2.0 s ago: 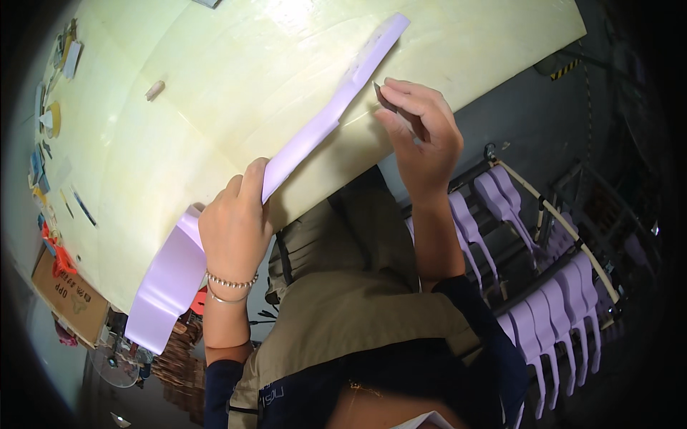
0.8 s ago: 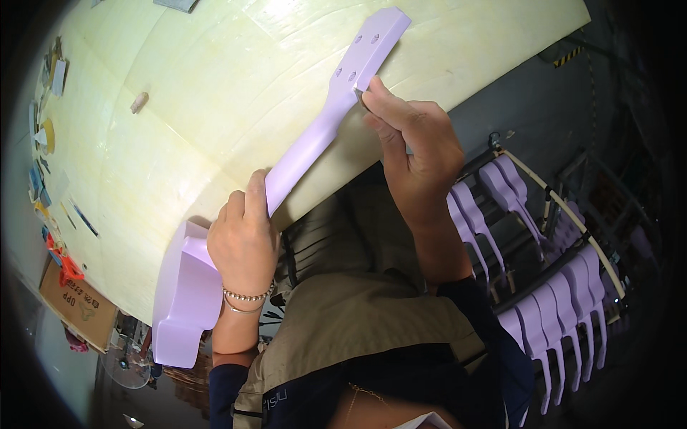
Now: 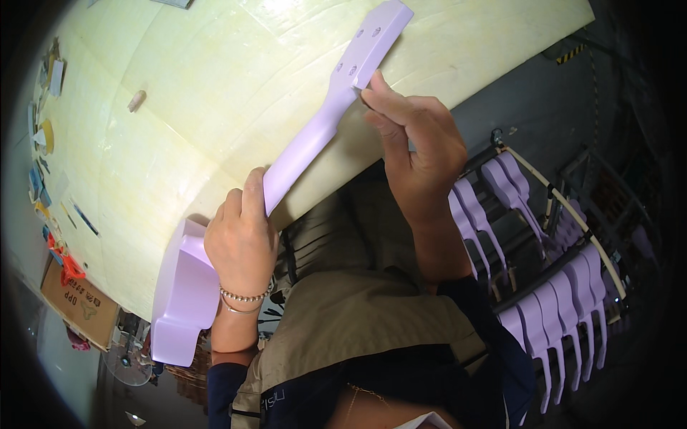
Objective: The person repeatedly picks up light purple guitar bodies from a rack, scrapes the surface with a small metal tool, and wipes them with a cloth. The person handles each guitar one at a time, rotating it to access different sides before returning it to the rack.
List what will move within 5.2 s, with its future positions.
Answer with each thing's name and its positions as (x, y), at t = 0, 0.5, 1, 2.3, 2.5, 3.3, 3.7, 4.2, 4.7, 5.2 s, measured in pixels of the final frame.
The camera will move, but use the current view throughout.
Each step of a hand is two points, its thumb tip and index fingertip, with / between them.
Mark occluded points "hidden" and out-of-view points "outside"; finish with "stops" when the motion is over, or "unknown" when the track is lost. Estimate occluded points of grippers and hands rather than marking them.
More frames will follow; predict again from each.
light purple ukulele: (270, 189) (270, 189) (271, 190) (268, 193) (257, 187) (340, 333) (458, 202) (502, 199) (501, 183) hidden
small metal scraper blade: (360, 91) (361, 89) (365, 88) (363, 111) (426, 109) (112, 90) (280, 293) (449, 252) (485, 238) (475, 222)
left hand: (253, 212)/(260, 170) (252, 210)/(260, 172) (255, 211)/(259, 170) (255, 212)/(261, 172) (261, 200)/(253, 174) (337, 336)/(336, 339) (467, 211)/(470, 206) (508, 199)/(511, 200) (505, 203)/(505, 204) (508, 188)/(508, 187)
right hand: (373, 110)/(373, 95) (376, 106)/(374, 92) (378, 102)/(376, 88) (380, 125)/(379, 110) (435, 122)/(434, 98) (109, 93)/(117, 95) (285, 298)/(277, 286) (452, 255)/(442, 253) (486, 236)/(480, 242) (480, 224)/(475, 224)

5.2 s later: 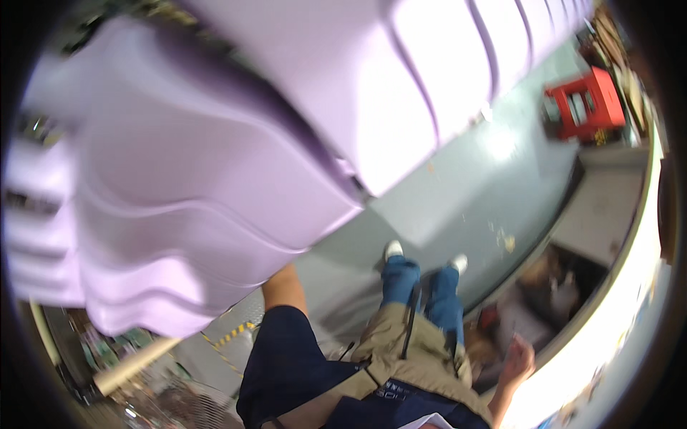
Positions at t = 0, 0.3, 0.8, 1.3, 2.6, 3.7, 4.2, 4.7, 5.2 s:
light purple ukulele: (327, 222) (331, 223) (470, 421) hidden hidden hidden hidden hidden hidden
small metal scraper blade: (514, 332) (531, 305) (589, 280) hidden (562, 399) (543, 407) (539, 403) (541, 387) (539, 378)
left hand: (305, 212)/(302, 210) (328, 222)/(323, 218) (531, 293)/(520, 294) unknown
right hand: (518, 342)/(518, 336) (533, 310)/(531, 297) (591, 283)/(587, 275) (588, 340)/(589, 329) (563, 398)/(564, 393) (546, 404)/(546, 399) (541, 401)/(542, 396) (541, 387)/(545, 380) (538, 392)/(540, 387)

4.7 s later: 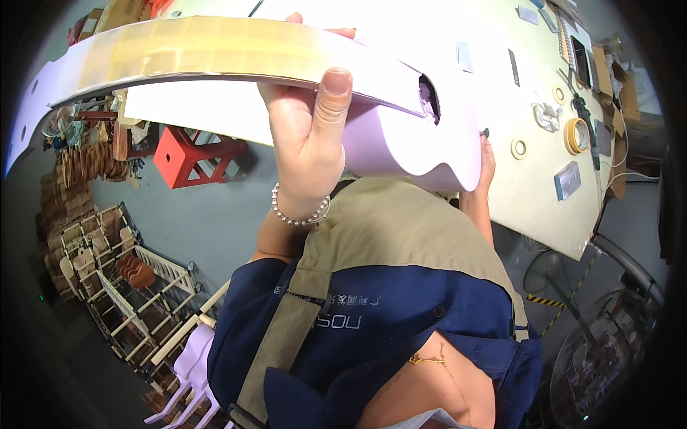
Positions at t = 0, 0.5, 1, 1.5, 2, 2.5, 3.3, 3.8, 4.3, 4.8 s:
light purple ukulele: (381, 91) (388, 67) (393, 84) (355, 92) (343, 117) (312, 167) (336, 142) (354, 135) (340, 155) (340, 139)
small metal scraper blade: (484, 134) (473, 151) (478, 158) (485, 166) (496, 151) (456, 161) (455, 184) (496, 130) (477, 144) (467, 128)
left hand: (342, 72)/(295, 23) (341, 87)/outside (388, 85)/(286, 10) (246, 87)/(220, 86) (224, 135)/(237, 123) (263, 172)/(272, 160) (189, 173)/(181, 172) (194, 146)/(203, 137) (249, 145)/(263, 137) (224, 128)/(234, 125)
right hand: (484, 136)/(472, 132) (492, 135)/(486, 124) (482, 137)/(474, 129) (509, 139)/(502, 136) (508, 143)/(496, 136) (459, 157)/(452, 150) (467, 134)/(462, 129) (492, 134)/(481, 129) (476, 145)/(471, 134) (469, 123)/(461, 121)

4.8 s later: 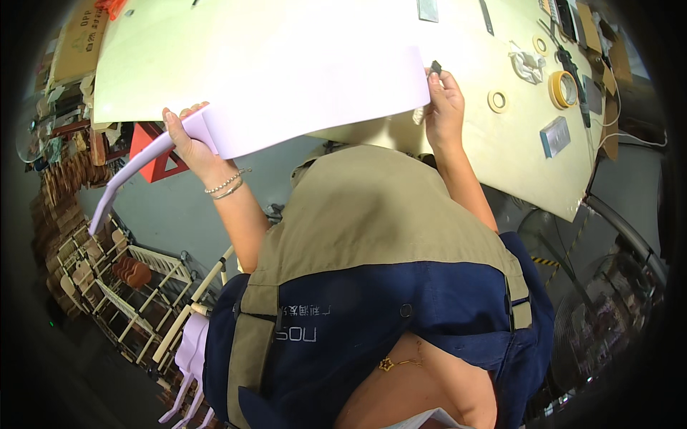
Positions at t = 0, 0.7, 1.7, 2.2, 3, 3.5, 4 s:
light purple ukulele: (284, 107) (296, 71) (308, 60) (315, 59) (311, 56) (301, 65) (305, 67)
small metal scraper blade: (432, 79) (472, 93) (467, 99) (471, 101) (488, 89) (488, 90) (472, 111)
left hand: (168, 118)/(179, 112) (185, 72)/(187, 40) (208, 39)/(229, 25) (196, 64)/(219, 48) (189, 63)/(215, 45) (190, 59)/(222, 38) (205, 75)/(221, 35)
right hand: (433, 74)/(424, 73) (471, 93)/(464, 89) (470, 94)/(461, 89) (481, 92)/(471, 86) (489, 88)/(480, 80) (486, 91)/(477, 86) (493, 95)/(486, 85)

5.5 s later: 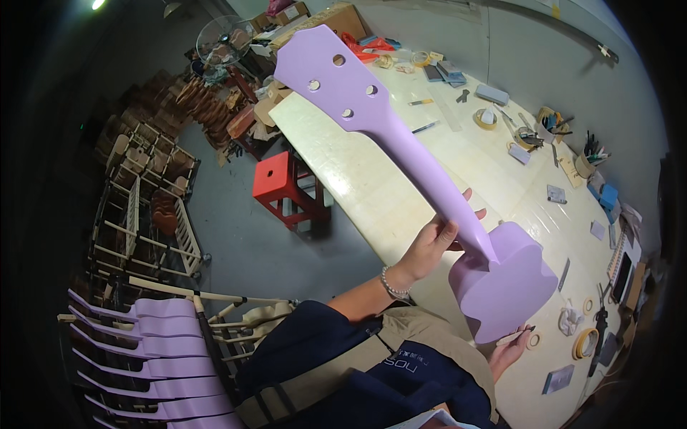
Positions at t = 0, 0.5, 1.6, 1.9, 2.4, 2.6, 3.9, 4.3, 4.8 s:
light purple ukulele: (472, 236) (470, 242) (445, 236) (436, 236) (415, 214) (418, 210) (433, 222) (408, 166) (382, 164)
small metal scraper blade: (513, 337) (514, 340) hidden hidden (496, 325) stops
left hand: (456, 219)/(465, 193) (441, 234)/(477, 204) (422, 208)/(424, 166) (444, 214)/(437, 176) (442, 197)/(425, 171) (443, 201)/(426, 173) (457, 231)/(446, 200) (424, 178)/(415, 169) (410, 167)/(395, 151)
right hand: (529, 331)/(527, 322) (532, 335)/(529, 325) (502, 313)/(495, 311) (501, 307)/(495, 305) (511, 313)/(504, 306) stops

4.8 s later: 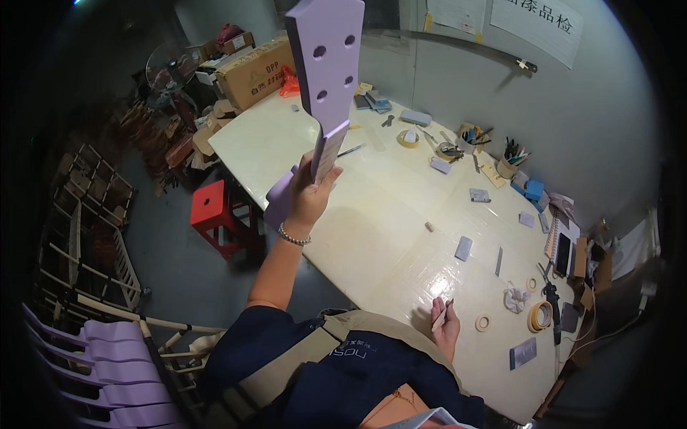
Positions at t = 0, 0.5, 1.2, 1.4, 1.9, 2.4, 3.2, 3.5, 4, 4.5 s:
light purple ukulele: (317, 166) (324, 194) (377, 237) (379, 236) (383, 239) (382, 260) (398, 248) (398, 248) (398, 248) (389, 266)
small metal scraper blade: (441, 316) (440, 314) (466, 301) (466, 301) (466, 304) (479, 330) (451, 313) (437, 308) (488, 316) (492, 340)
small roll of masking tape: (483, 323) (483, 323) (483, 323) (483, 323) (483, 323) (483, 323) (441, 294) (426, 294) (470, 313) (489, 337)
left hand: (340, 171)/(327, 158) (310, 148)/(300, 134) (297, 168)/(303, 160) (297, 168)/(304, 159) (303, 171)/(313, 162) (327, 189)/(336, 189) (424, 279)/(432, 270) (411, 288)/(412, 283) (413, 294)/(413, 290) (390, 245)/(380, 241)
right hand: (454, 305)/(447, 301) (451, 302)/(444, 298) (464, 303)/(458, 300) (464, 303)/(458, 300) (464, 307)/(459, 303) (474, 324)/(472, 325) (435, 308)/(442, 298) (420, 305)/(428, 300) (480, 304)/(479, 302) (487, 330)/(504, 330)

